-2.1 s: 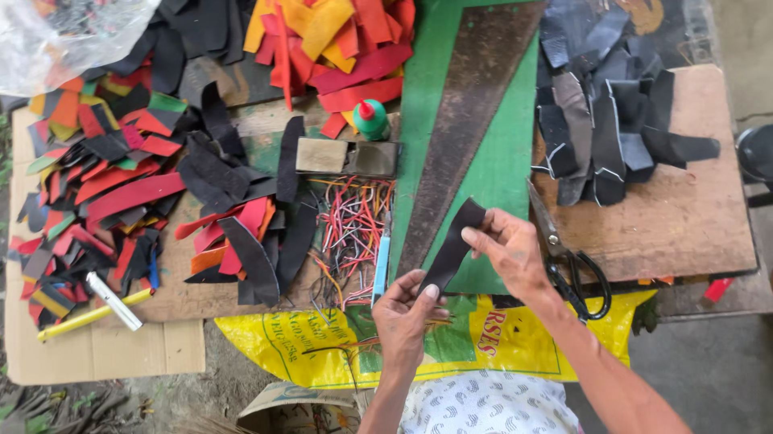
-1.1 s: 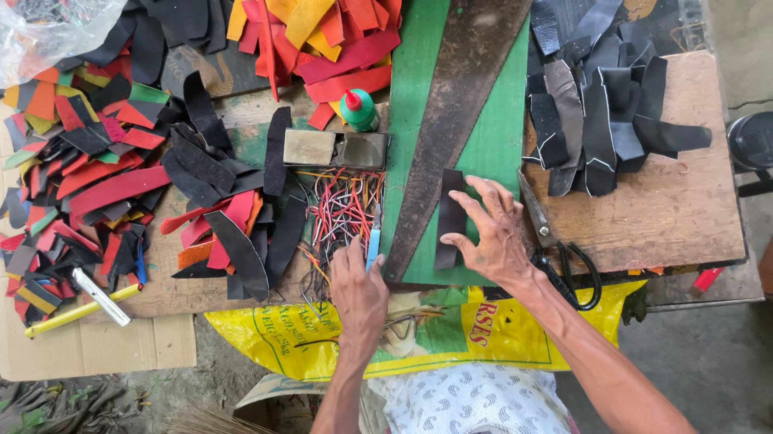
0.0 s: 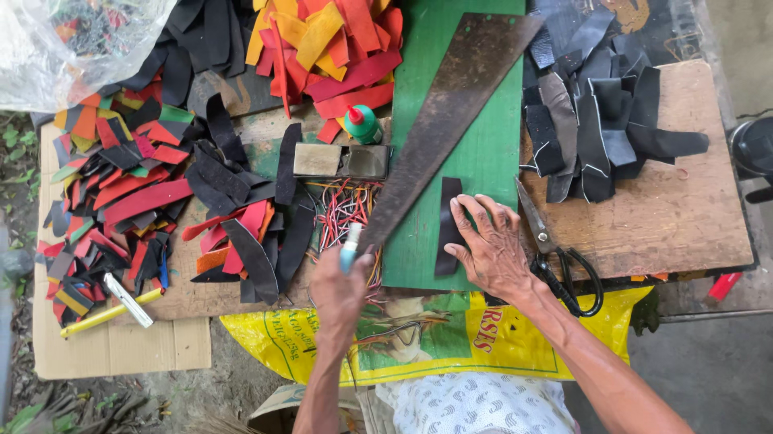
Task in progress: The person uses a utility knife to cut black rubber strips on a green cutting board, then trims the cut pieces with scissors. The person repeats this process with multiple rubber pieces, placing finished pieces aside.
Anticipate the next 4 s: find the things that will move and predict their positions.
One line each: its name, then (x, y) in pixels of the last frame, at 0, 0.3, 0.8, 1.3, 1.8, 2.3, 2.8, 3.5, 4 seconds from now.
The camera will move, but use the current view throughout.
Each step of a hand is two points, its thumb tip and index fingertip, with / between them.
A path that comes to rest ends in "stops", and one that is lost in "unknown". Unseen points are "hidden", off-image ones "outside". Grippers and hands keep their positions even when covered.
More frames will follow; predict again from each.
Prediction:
rusty saw blade: (444, 118) (432, 127) (463, 136) (474, 153) stops
light blue utility knife: (350, 247) (322, 274) (393, 322) (413, 336) (417, 332) (398, 336) (404, 343) (414, 328) (415, 328)
black rubber strip: (448, 225) (444, 224) (428, 172) (427, 205) stops
left hand: (365, 255)/(346, 250) (343, 255)/(349, 254) (408, 297)/(413, 300) (425, 314)/(432, 312) (434, 312)/(437, 309) (412, 318)/(417, 312) (423, 324)/(420, 317) (439, 311)/(443, 317) (440, 310)/(444, 319)
right hand: (448, 248)/(454, 202) (441, 258)/(447, 208) (438, 250)/(439, 202) (494, 245)/(479, 237) (445, 228)/(442, 186) (445, 225)/(442, 183) (444, 222)/(441, 183) (445, 218)/(444, 180) (441, 240)/(443, 181)

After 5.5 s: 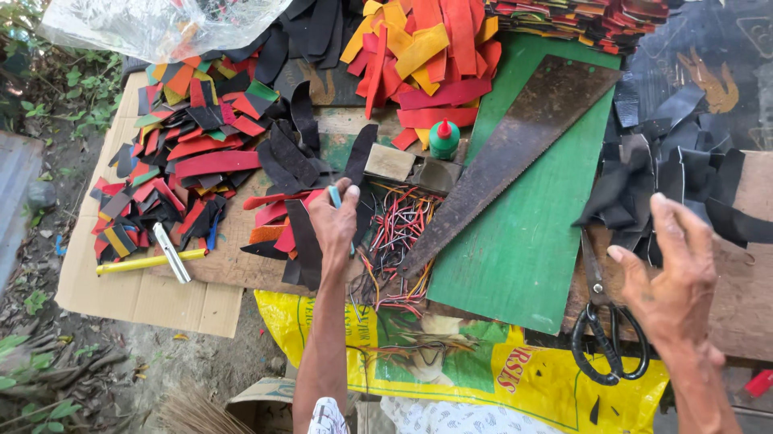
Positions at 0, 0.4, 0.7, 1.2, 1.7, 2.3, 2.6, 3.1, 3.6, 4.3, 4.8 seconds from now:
rusty saw blade: (513, 151) (513, 151) (513, 151) (513, 151) (513, 151) (527, 148) (528, 145) (547, 202) (552, 194) stops
light blue utility knife: (338, 205) (349, 271) (421, 307) (456, 314) (475, 301) (405, 244) (402, 250) (455, 338) stops
black rubber strip: (600, 199) (600, 199) (639, 163) (653, 163) (710, 167) stops
black rubber strip: (359, 157) (378, 215) (494, 260) (509, 260) (527, 244) (527, 240) (523, 227) (511, 220) (511, 220) hidden hidden
left hand: (354, 182)/(346, 174) (366, 248)/(365, 233) (448, 287)/(439, 269) (479, 299)/(482, 303) (503, 286)/(503, 301) (438, 245)/(435, 244) (433, 242)/(436, 247) (482, 328)/(484, 332) (479, 322)/(478, 338) (481, 322)/(474, 351) (480, 322)/(471, 352)
right hand: (617, 249)/(657, 201) (518, 293)/(513, 269) (585, 212)/(597, 194) (636, 179)/(651, 152) (548, 257)/(548, 240) (506, 292)/(526, 242) (507, 276)/(524, 230) (535, 239)/(543, 213) (516, 238)/(526, 201) stops

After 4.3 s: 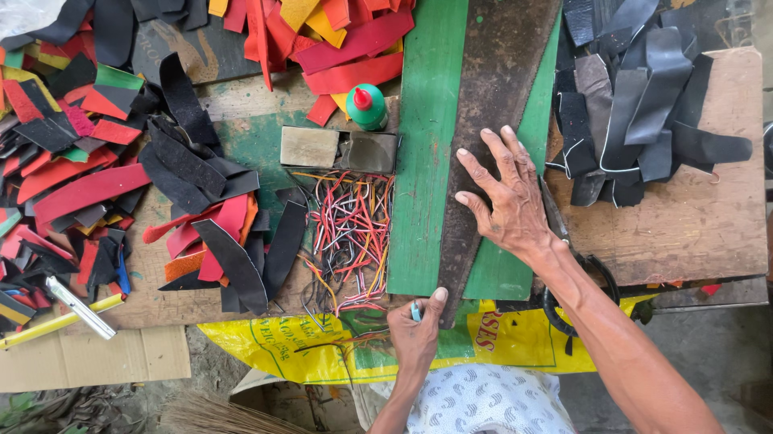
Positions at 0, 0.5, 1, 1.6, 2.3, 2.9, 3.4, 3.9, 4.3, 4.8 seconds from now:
light blue utility knife: (417, 312) (417, 313) (416, 312) (415, 314) (413, 311) (415, 310) (391, 317) (427, 212) (388, 225) (349, 204)
left hand: (440, 293)/(437, 323) (439, 293)/(435, 325) (439, 293)/(435, 325) (438, 293)/(435, 325) (436, 292)/(432, 325) (441, 293)/(446, 313) (403, 310)/(391, 274) (432, 210)/(435, 199) (395, 218)/(402, 212) (354, 193)/(364, 207)
right hand: (460, 197)/(461, 154) (459, 202)/(460, 157) (459, 203)/(460, 159) (458, 204)/(460, 160) (453, 218)/(458, 159) (452, 232)/(458, 157) (460, 211)/(462, 150) stops

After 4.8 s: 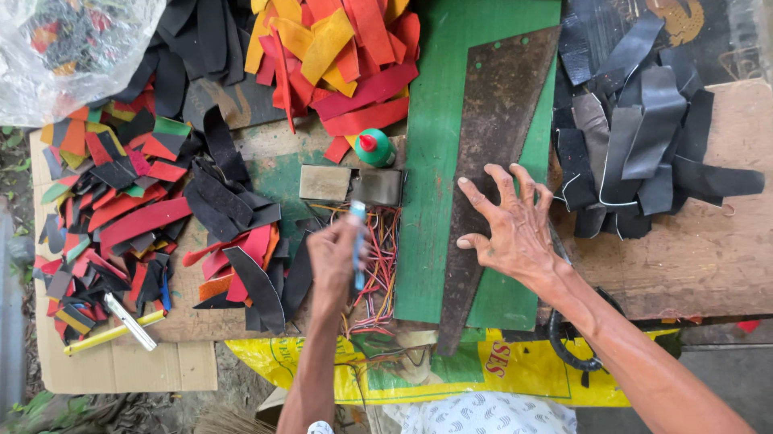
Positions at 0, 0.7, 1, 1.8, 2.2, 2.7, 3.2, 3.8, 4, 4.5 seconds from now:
light blue utility knife: (358, 235) (372, 209) (379, 211) (379, 217) (381, 218) (360, 235) (384, 235) (387, 294) (360, 277) (447, 203)
left hand: (361, 225)/(371, 237) (372, 221)/(366, 210) (374, 225)/(369, 214) (371, 230)/(367, 219) (373, 234)/(371, 225) (364, 225)/(374, 244) (371, 224)/(373, 229) (379, 309)/(380, 298) (364, 289)/(369, 285) (447, 206)/(449, 197)

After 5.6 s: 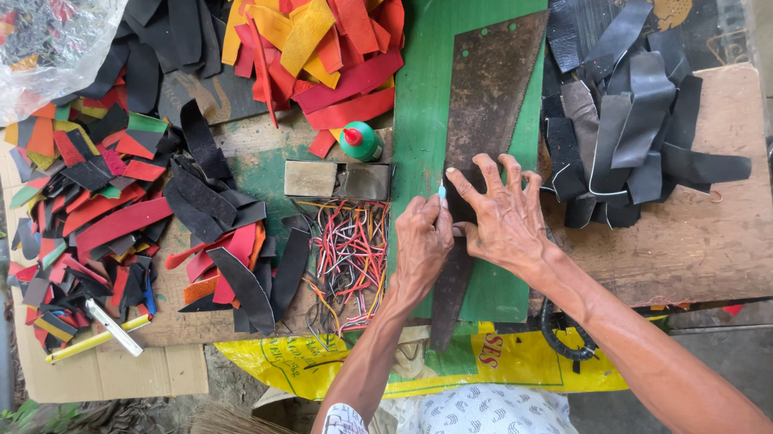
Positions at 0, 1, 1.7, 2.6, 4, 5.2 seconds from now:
rusty saw blade: (479, 159) (480, 156) (480, 154) (461, 146) (463, 126) (463, 126)
light blue utility knife: (442, 195) (441, 188) (441, 212) (350, 309) (379, 266) (358, 233)
black rubber strip: hidden hidden hidden (448, 239) (463, 282) (570, 175)
black rubber strip: (290, 269) (290, 269) (290, 269) (290, 269) (290, 269) (395, 270)
left hand: (444, 206)/(443, 206) (442, 197)/(445, 196) (441, 224)/(440, 226) (373, 306)/(364, 306) (409, 257)/(393, 258) (395, 233)/(386, 235)
right hand: (466, 230)/(452, 173) (464, 231)/(451, 173) (461, 227)/(452, 170) (465, 208)/(486, 167) (461, 297)/(462, 269) (423, 292)/(431, 274)

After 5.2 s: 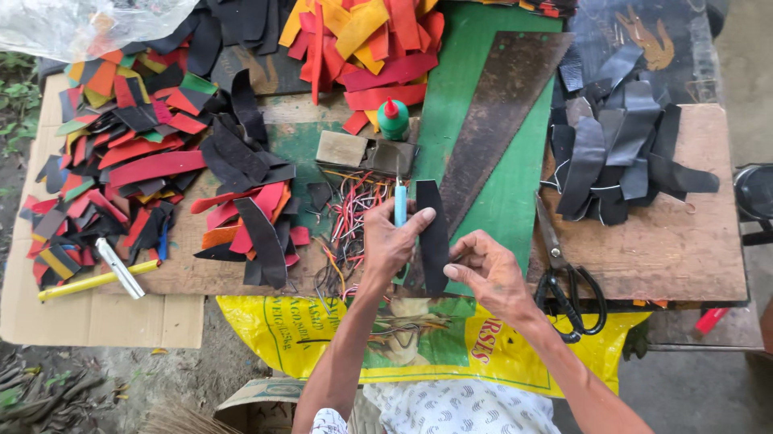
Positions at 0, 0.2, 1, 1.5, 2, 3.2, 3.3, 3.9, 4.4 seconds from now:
rusty saw blade: (488, 139) (488, 139) (488, 139) (484, 117) (479, 117) (503, 166) stops
light blue utility knife: (400, 207) (424, 212) (416, 275) (358, 227) (348, 228) (418, 313) stops
black rubber strip: (432, 236) (467, 229) (490, 225) (488, 223) (471, 205) (471, 205) (471, 205) hidden hidden
left hand: (434, 210)/(423, 215) (445, 216)/(435, 212) (433, 286)/(414, 276) (385, 239)/(386, 226) (374, 230)/(379, 223) (440, 312)/(441, 309) (441, 311)/(441, 309) (443, 309)/(445, 317) (443, 311)/(445, 321)
right hand: (449, 270)/(456, 256) (470, 255)/(479, 248) (481, 281)/(487, 240) (478, 281)/(486, 237) (456, 244)/(472, 204) (480, 221)/(489, 188) (473, 224)/(481, 190) (473, 222)/(480, 187) (469, 235)/(477, 188)

